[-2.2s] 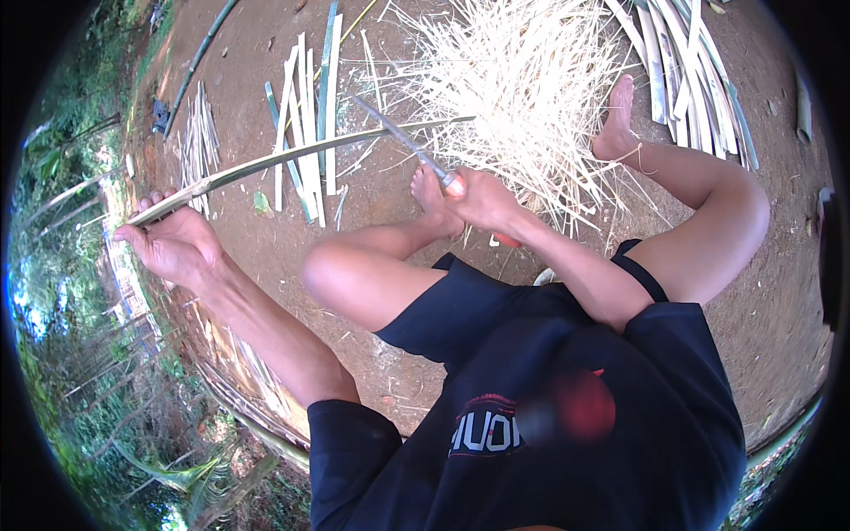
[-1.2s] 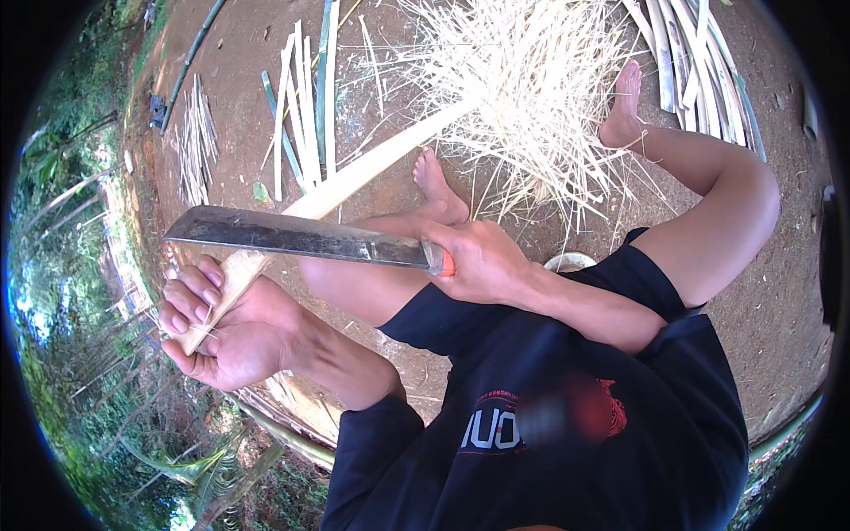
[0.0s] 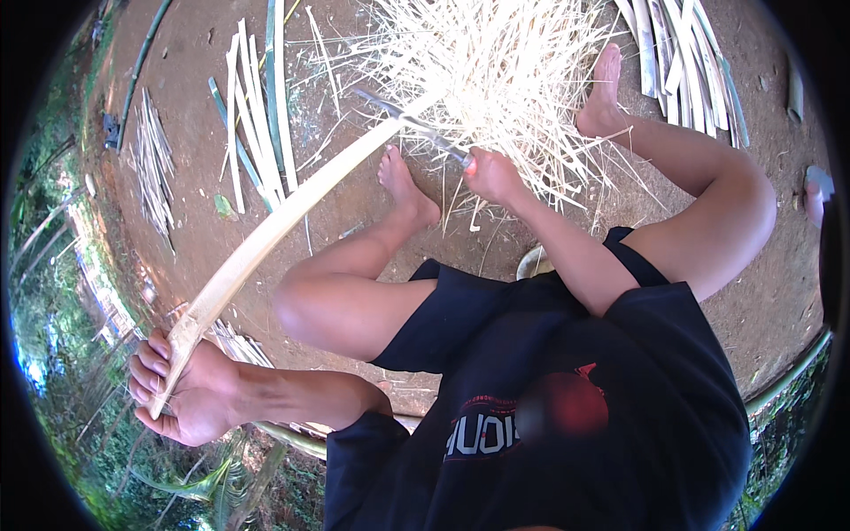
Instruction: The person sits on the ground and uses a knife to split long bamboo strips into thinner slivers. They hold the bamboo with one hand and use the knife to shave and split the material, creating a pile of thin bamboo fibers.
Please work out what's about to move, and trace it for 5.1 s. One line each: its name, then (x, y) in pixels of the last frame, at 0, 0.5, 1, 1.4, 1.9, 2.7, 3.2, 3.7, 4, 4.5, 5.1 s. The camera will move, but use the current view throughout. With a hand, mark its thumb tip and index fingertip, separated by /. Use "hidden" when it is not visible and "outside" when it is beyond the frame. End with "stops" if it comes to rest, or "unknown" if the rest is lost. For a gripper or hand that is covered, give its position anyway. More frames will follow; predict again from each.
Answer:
long bamboo strip: (279, 222) (251, 241) (281, 300) (293, 325) (299, 313) (295, 268) (294, 248) (246, 273) (173, 339) (376, 5) (435, 120)
machete with orange handle: (442, 143) (442, 143) (324, 315) (356, 277) (414, 203) (423, 164) (474, 130) (497, 126) (512, 134) stops
left hand: (140, 410)/(154, 404) (130, 388)/(127, 368) (182, 442)/(192, 434) (203, 462)/(211, 450) (207, 460)/(218, 454) (184, 437)/(194, 437) (168, 423)/(177, 424) (112, 459)/(121, 460) unknown
right hand: (473, 173)/(475, 164) (461, 172)/(464, 165) (388, 305)/(379, 282) (416, 284)/(414, 269) (453, 229)/(457, 221) (464, 182)/(466, 175) (489, 148)/(495, 149) (498, 137)/(515, 117) (377, 204)/(356, 154) (400, 133)/(402, 128) (425, 104)/(420, 120)

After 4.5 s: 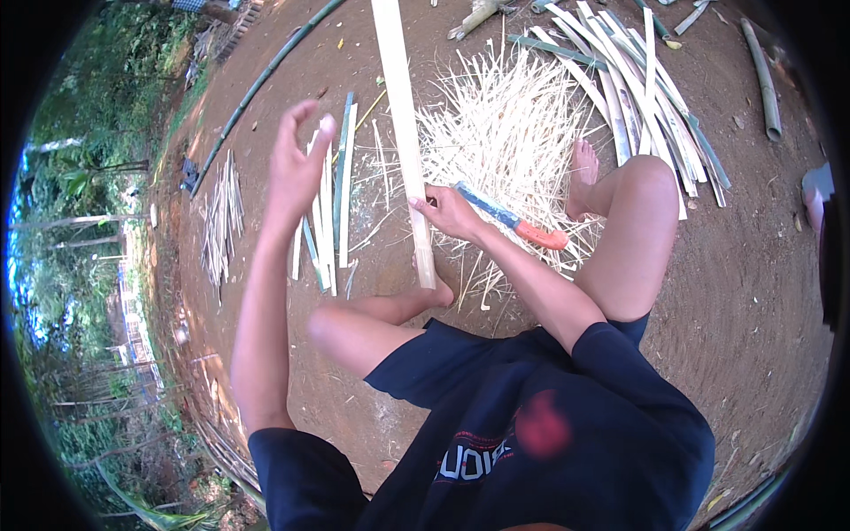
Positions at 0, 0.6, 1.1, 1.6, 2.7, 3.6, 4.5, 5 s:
long bamboo strip: (404, 119) (438, 196) (360, 229) (332, 212) (321, 183) (319, 209) (317, 222) (322, 224)
machete with orange handle: (509, 219) (509, 219) (504, 214) (497, 223) (468, 204) (396, 225) (373, 248) (425, 232)
left hand: (326, 122)/(308, 106) (400, 283)/(391, 267) (241, 321)/(245, 303) (226, 277)/(226, 261) (204, 173)/(212, 169) (215, 206)/(217, 190) (215, 237)/(214, 230) (211, 244)/(208, 237)
right hand: (414, 201)/(418, 203) (436, 191)/(433, 203) (489, 215)/(496, 210) (516, 254)/(526, 240) (468, 253)/(474, 243) (427, 271)/(431, 248) (421, 298)/(422, 266) (457, 281)/(459, 263)

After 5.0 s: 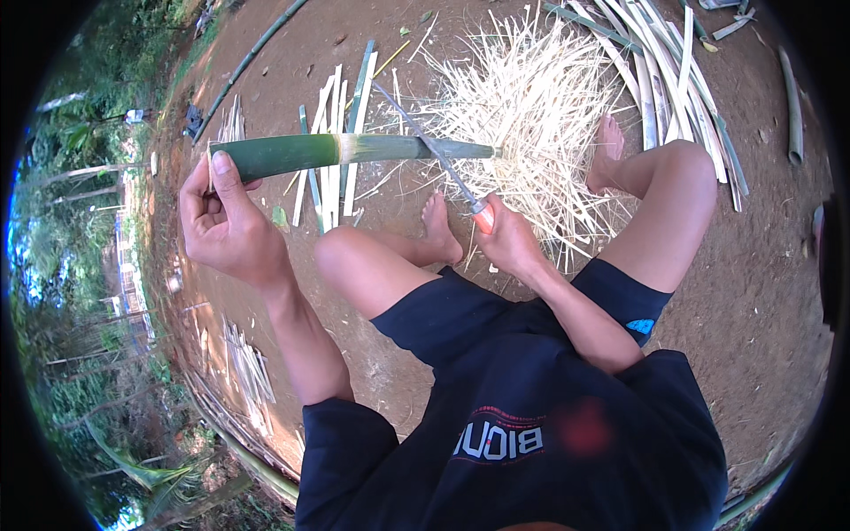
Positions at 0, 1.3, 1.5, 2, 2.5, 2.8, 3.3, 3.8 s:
long bamboo strip: (352, 147) (353, 156) (350, 161) (365, 171) (362, 171) (363, 170) (362, 167) (358, 163)
machete with orange handle: (454, 177) (479, 185) (506, 189) (400, 213) (427, 199) (434, 198) (501, 183) (435, 173)
left hand: (219, 160)/(216, 155) (190, 198)/(199, 183) (179, 209)/(196, 195) (166, 239)/(201, 212) (164, 234)/(199, 209) (164, 233)/(202, 209) (156, 212)/(194, 194) (157, 215)/(201, 197)
right hand: (482, 233)/(485, 214) (510, 223)/(511, 208) (527, 223)/(530, 211) (449, 241)/(449, 221) (469, 231)/(473, 213) (476, 231)/(478, 214) (519, 215)/(523, 210) (468, 210)/(468, 201)

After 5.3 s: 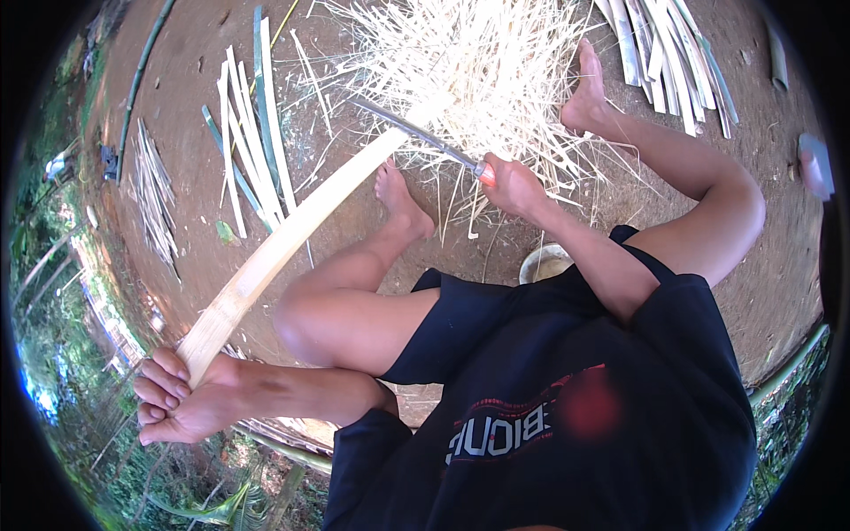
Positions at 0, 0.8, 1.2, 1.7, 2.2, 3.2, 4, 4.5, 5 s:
long bamboo strip: (286, 239) (306, 224) (308, 225) (297, 217) (287, 194) (282, 157) (277, 152) (277, 151) (261, 181)
machete with orange handle: (452, 151) (458, 144) (459, 151) (486, 127) (476, 133) (497, 130) (493, 130) (493, 129) (480, 138)
left hand: (140, 445)/(162, 413) (139, 425)/(165, 412) (141, 426)/(167, 412) (139, 404)/(155, 381) (117, 356)/(130, 331) (101, 261)/(118, 254) (109, 262)/(110, 262) (98, 263)/(109, 261) (87, 325)/(96, 295)
right hand: (491, 185)/(492, 171) (500, 173)/(500, 160) (504, 173)/(504, 163) (514, 157)/(515, 146) (511, 168)/(511, 156) (516, 162)/(517, 162) (513, 159)/(515, 147) (519, 159)/(519, 149) (503, 175)/(505, 167)

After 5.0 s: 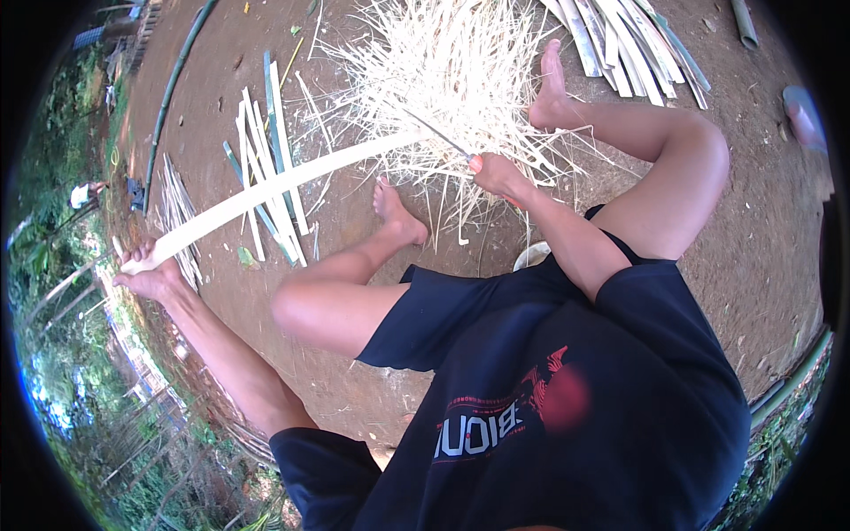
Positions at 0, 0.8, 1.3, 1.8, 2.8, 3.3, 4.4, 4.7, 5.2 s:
long bamboo strip: (270, 189) (270, 201) (269, 199) (278, 205) (283, 204) (288, 200) (287, 214) (288, 213) (289, 226)
machete with orange handle: (456, 147) (409, 174) (434, 167) (439, 167) (450, 165) (456, 164) (445, 167) (453, 162) (429, 170)
left hand: (115, 286)/(127, 260) (127, 283)/(140, 278) (122, 277)/(132, 274) (133, 300)/(148, 288) (141, 309)/(155, 285) (137, 305)/(154, 276) (146, 327)/(161, 297) (147, 329)/(162, 301) (156, 343)/(171, 320)
right hand: (479, 177)/(483, 171) (444, 200)/(445, 190) (468, 193)/(468, 181) (469, 196)/(471, 186) (481, 195)/(481, 184) (485, 194)/(487, 185) (475, 197)/(477, 188) (480, 192)/(484, 183) (461, 199)/(463, 187)

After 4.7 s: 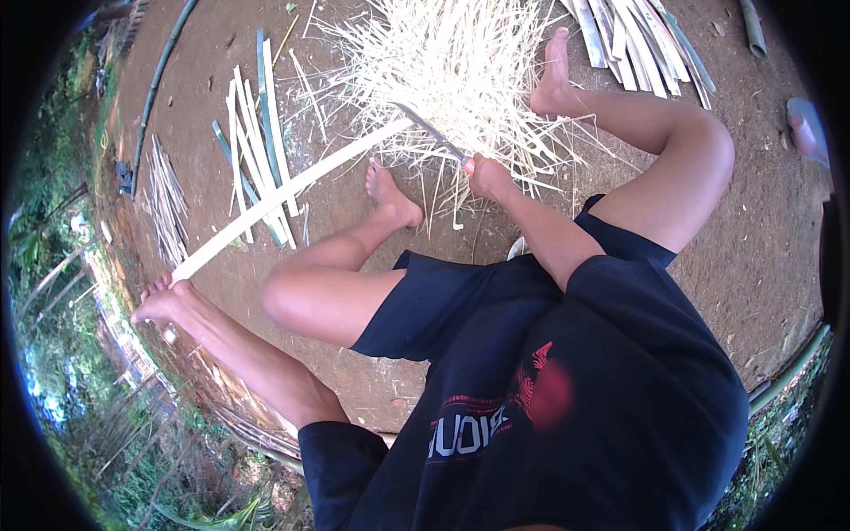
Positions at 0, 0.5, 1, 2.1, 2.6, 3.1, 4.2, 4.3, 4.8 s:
long bamboo strip: (276, 198) (277, 211) (292, 215) (292, 219) (287, 213) (276, 196) (219, 212) (217, 202) (222, 198)
machete with orange handle: (448, 146) (423, 154) (445, 137) (450, 145) (480, 144) (433, 152) (461, 128) (464, 113) (319, 164)
left hand: (132, 324)/(146, 294) (142, 339)/(156, 313) (158, 352)/(169, 325) (150, 353)/(164, 324) (142, 337)/(157, 317) (127, 299)/(132, 283) (94, 381)/(108, 360) (95, 364)/(105, 335) (109, 279)/(127, 270)
right hand: (475, 178)/(479, 169) (456, 185)/(458, 172) (470, 168)/(473, 160) (477, 167)/(480, 159) (497, 169)/(498, 163) (470, 179)/(469, 167) (470, 158)/(476, 158) (469, 145)/(472, 145) (379, 211)/(379, 192)

